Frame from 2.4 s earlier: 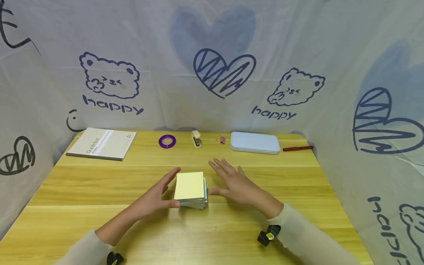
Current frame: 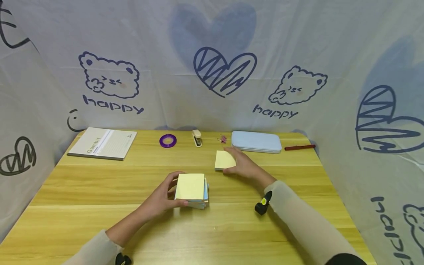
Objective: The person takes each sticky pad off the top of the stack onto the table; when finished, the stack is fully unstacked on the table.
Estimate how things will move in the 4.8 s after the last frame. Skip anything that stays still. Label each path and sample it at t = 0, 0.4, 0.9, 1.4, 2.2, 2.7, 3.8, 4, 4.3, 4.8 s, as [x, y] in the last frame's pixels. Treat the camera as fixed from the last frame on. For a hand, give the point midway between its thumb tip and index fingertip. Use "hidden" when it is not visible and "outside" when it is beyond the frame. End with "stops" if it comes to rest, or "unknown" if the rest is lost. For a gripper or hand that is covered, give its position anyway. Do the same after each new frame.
yellow sticky pad: [190, 187] [190, 187] [190, 187] [190, 187] [190, 187] [189, 186] [200, 182] [210, 177] [227, 170] [248, 162]
right hand: [222, 157] [222, 161] [222, 161] [218, 160] [203, 170] [191, 184] [199, 179] [208, 174] [225, 167] [244, 160]

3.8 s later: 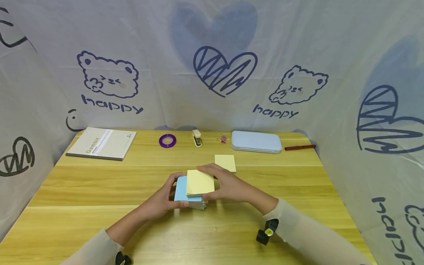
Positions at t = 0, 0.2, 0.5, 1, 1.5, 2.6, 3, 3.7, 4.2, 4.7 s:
yellow sticky pad: [200, 183] [210, 178] [227, 170] [248, 163] [251, 164] stops
blue sticky pad: [182, 190] [182, 190] [182, 190] [182, 190] [182, 190] [182, 190] [182, 190] [182, 190] [189, 189] [195, 186]
right hand: [199, 180] [208, 175] [225, 167] [244, 160] [247, 162] [245, 160] [233, 167] [202, 180] [191, 185] [196, 182]

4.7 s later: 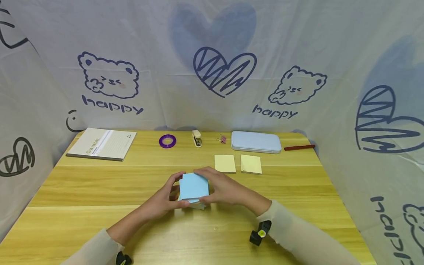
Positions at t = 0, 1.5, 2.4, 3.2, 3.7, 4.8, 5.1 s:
blue sticky pad: [195, 185] [276, 163] [278, 166] stops
blue sticky pad: [182, 191] [182, 191] [182, 191] [182, 191] [182, 191] [182, 191] [193, 189]
right hand: [196, 182] [272, 161] [274, 165] [274, 157] [252, 162] [195, 186] [193, 186]

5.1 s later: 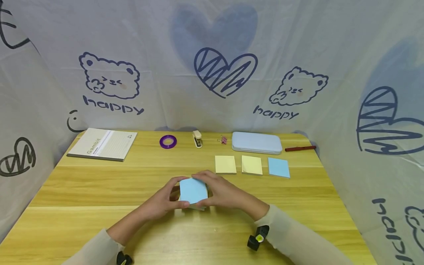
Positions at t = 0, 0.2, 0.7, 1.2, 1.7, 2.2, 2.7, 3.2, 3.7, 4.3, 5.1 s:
blue sticky pad: [193, 191] [194, 190] [205, 186] [217, 187] [228, 188] stops
right hand: [194, 187] [194, 186] [204, 183] [215, 185] [224, 185] [224, 188] [224, 188] [224, 183] [211, 183] [195, 190] [197, 188]

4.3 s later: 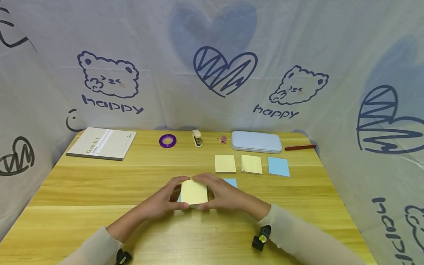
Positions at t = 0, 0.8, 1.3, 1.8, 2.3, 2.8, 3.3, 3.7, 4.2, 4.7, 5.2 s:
yellow sticky pad: [194, 191] [197, 190] [215, 187] [239, 185] [258, 188] stops
right hand: [195, 189] [196, 188] [212, 184] [235, 183] [252, 185] [250, 187] [250, 187] [249, 184] [233, 183] [208, 186] [194, 189]

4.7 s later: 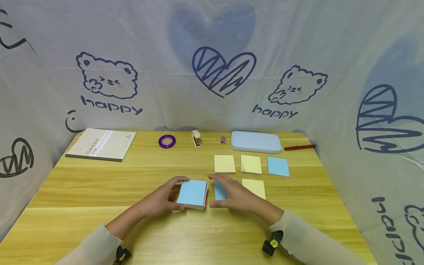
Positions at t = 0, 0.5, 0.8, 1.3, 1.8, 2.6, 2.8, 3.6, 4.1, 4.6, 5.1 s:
blue sticky pad: [192, 193] [192, 193] [192, 193] [197, 192] [216, 189] [265, 189] [277, 190] [284, 194] stops
right hand: [207, 187] [194, 190] [194, 189] [198, 188] [215, 184] [261, 185] [272, 186] [279, 191] [280, 190] [280, 180] [252, 182]

